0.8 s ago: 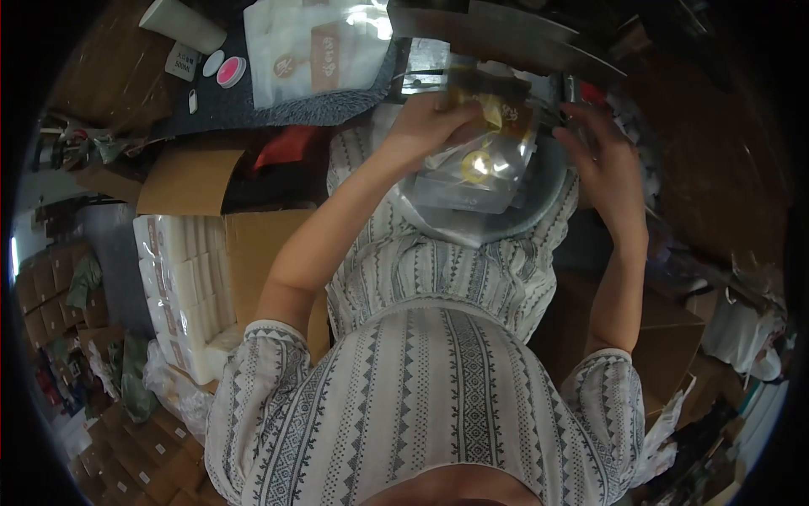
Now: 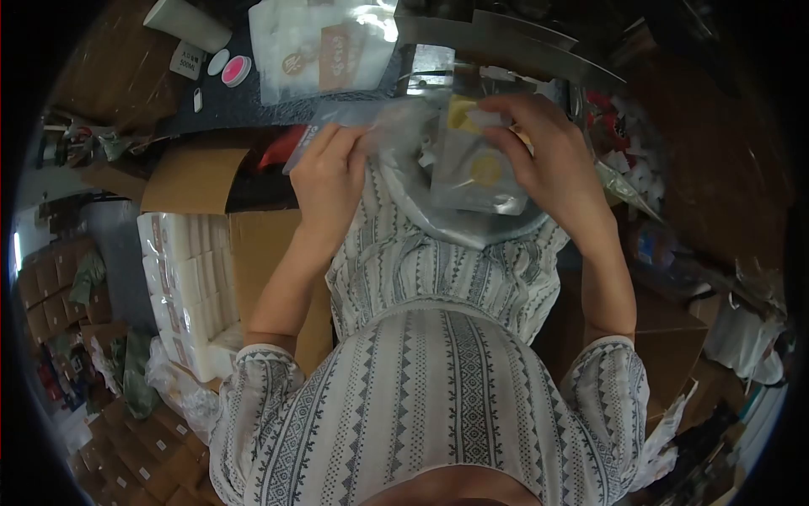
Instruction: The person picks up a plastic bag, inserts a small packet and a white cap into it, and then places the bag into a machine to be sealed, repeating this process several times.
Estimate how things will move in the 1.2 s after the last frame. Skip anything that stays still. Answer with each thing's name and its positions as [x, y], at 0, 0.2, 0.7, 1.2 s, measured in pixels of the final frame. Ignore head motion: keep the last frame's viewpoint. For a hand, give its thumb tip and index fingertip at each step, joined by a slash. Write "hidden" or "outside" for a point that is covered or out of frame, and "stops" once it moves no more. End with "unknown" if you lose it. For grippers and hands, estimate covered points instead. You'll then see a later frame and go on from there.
clear plastic bag with yellow label: [354, 133] [417, 146] [481, 143] [484, 143]
left hand: [367, 139]/[364, 133] [418, 159]/[418, 153] [454, 94]/[455, 97] [350, 119]/[347, 109]
right hand: [494, 131]/[487, 105] [480, 150]/[471, 125] [623, 156]/[629, 151] [606, 129]/[611, 112]

